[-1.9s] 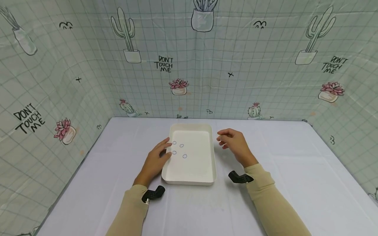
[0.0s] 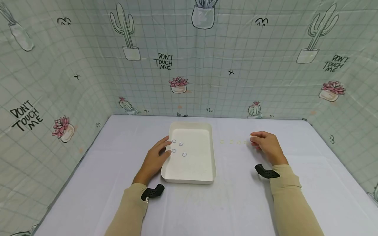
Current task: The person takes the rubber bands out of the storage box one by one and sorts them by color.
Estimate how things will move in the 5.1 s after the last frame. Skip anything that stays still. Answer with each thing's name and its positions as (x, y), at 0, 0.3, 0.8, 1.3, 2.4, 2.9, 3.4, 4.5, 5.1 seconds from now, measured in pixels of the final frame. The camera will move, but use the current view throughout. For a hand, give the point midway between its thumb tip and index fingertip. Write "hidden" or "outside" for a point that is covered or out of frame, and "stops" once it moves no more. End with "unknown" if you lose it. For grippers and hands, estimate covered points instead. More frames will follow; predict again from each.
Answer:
right hand: (251, 135) (254, 139) (252, 141) (252, 140) (255, 138) (251, 135) (242, 135) (219, 139) (210, 142)

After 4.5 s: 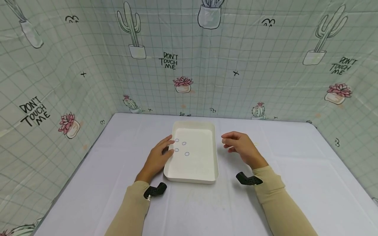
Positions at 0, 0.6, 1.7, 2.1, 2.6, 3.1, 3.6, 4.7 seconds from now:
right hand: (223, 139) (213, 142) (190, 138) (187, 145) (188, 150) (188, 152) (189, 153) (189, 145)

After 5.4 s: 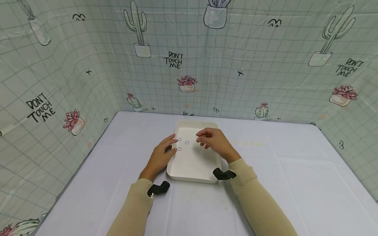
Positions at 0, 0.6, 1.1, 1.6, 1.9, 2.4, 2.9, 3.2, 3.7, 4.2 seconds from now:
blue rubber band: (197, 139) (210, 139) (225, 139) (232, 142) (230, 144) stops
right hand: (199, 137) (211, 137) (226, 136) (233, 141) (232, 143) stops

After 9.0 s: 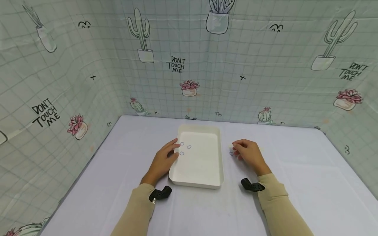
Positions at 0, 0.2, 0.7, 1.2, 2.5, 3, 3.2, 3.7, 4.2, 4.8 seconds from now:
right hand: (234, 144) (233, 143) (229, 139) (224, 135) (202, 132) (193, 141) (191, 143) stops

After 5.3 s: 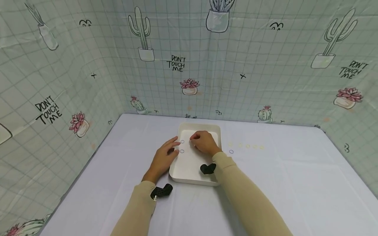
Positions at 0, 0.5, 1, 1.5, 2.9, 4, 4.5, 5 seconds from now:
blue rubber band: (191, 142) (191, 135) (201, 136) (209, 138) (228, 140) (240, 146) (244, 148) (241, 150)
right hand: (193, 140) (193, 134) (202, 135) (211, 136) (229, 137) (240, 143) (245, 146) (242, 148)

